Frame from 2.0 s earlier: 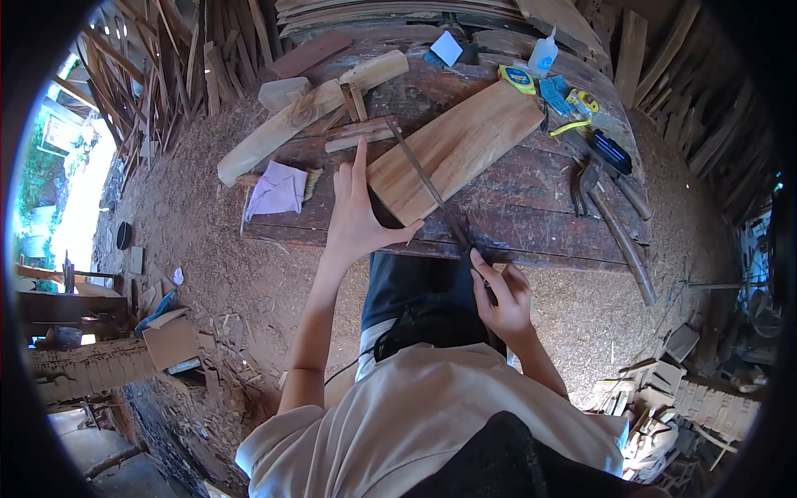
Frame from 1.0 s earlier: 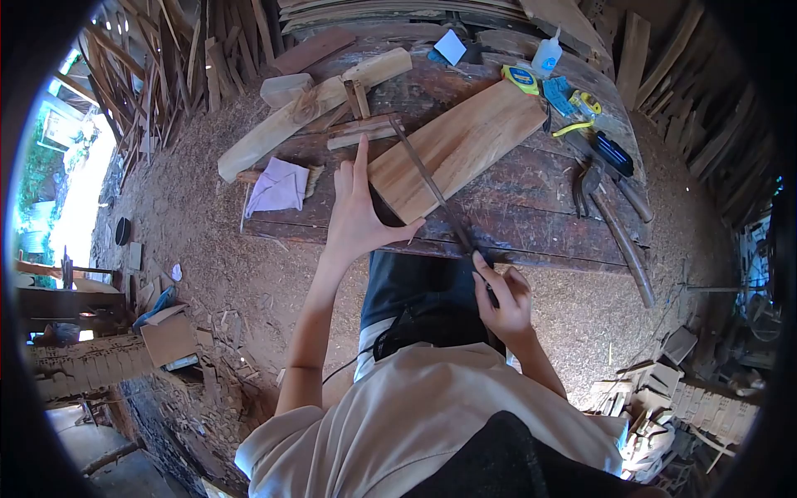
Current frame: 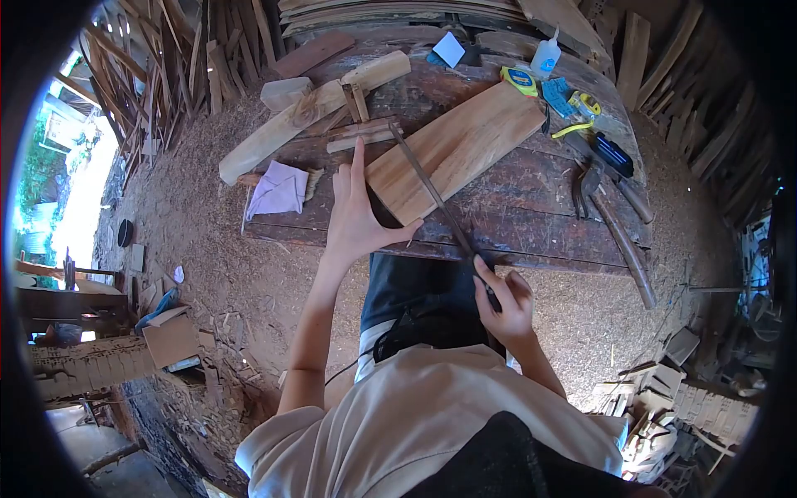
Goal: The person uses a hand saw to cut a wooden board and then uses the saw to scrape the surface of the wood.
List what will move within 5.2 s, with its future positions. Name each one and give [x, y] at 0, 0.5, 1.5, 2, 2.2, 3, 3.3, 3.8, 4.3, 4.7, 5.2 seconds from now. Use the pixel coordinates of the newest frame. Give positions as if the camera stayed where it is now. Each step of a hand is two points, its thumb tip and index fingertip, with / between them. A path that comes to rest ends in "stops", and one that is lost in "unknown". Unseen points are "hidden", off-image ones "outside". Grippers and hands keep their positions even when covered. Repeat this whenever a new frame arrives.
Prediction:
right hand: [479, 280]/[477, 259] [486, 289]/[483, 271] [486, 293]/[485, 274] [486, 291]/[484, 271] [475, 274]/[470, 253] [482, 285]/[477, 266] [485, 287]/[481, 268] [484, 289]/[481, 269] [486, 289]/[484, 271] [480, 282]/[478, 263] [479, 279]/[475, 258]

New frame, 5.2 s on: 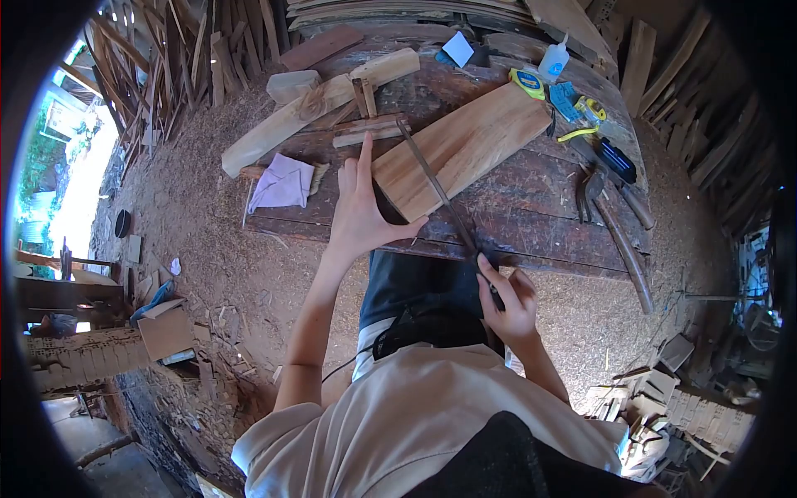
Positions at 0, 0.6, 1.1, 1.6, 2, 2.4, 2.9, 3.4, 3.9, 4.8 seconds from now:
hacksaw with black handle: [451, 212] [460, 227] [459, 226] [460, 228] [454, 218] [449, 208] [448, 205] [448, 206] [449, 206] [459, 225]
right hand: [483, 279]/[481, 258] [491, 295]/[492, 278] [489, 291]/[489, 273] [489, 297]/[491, 279] [483, 286]/[483, 267] [476, 272]/[475, 250] [477, 269]/[475, 247] [476, 269]/[473, 249] [478, 271]/[476, 249] [487, 293]/[487, 275]

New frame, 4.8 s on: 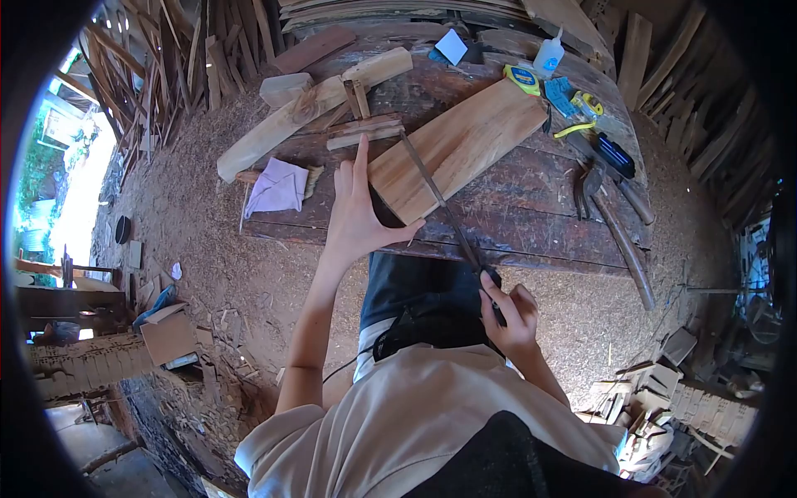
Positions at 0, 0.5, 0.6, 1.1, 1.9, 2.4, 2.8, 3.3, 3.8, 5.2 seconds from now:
hacksaw with black handle: [455, 225] [455, 226] [449, 214] [451, 219] [445, 211] [444, 207] [441, 203] [442, 204] [444, 206] [452, 219]
right hand: [485, 293]/[484, 275] [486, 295]/[485, 276] [480, 281]/[477, 260] [483, 288]/[481, 268] [476, 275]/[474, 255] [479, 274]/[475, 250] [472, 265]/[468, 243] [473, 268]/[469, 247] [473, 270]/[469, 250] [484, 286]/[482, 265]

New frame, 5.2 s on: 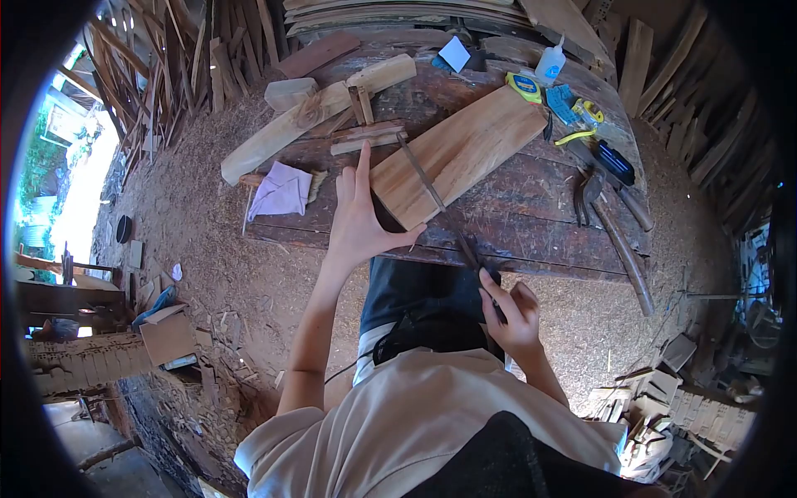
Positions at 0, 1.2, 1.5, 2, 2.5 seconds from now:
hacksaw with black handle: [453, 225] [444, 210] [441, 209] [446, 218] [451, 226]
right hand: [485, 292]/[483, 271] [473, 275]/[472, 251] [470, 271]/[467, 249] [476, 284]/[473, 262] [482, 292]/[480, 272]

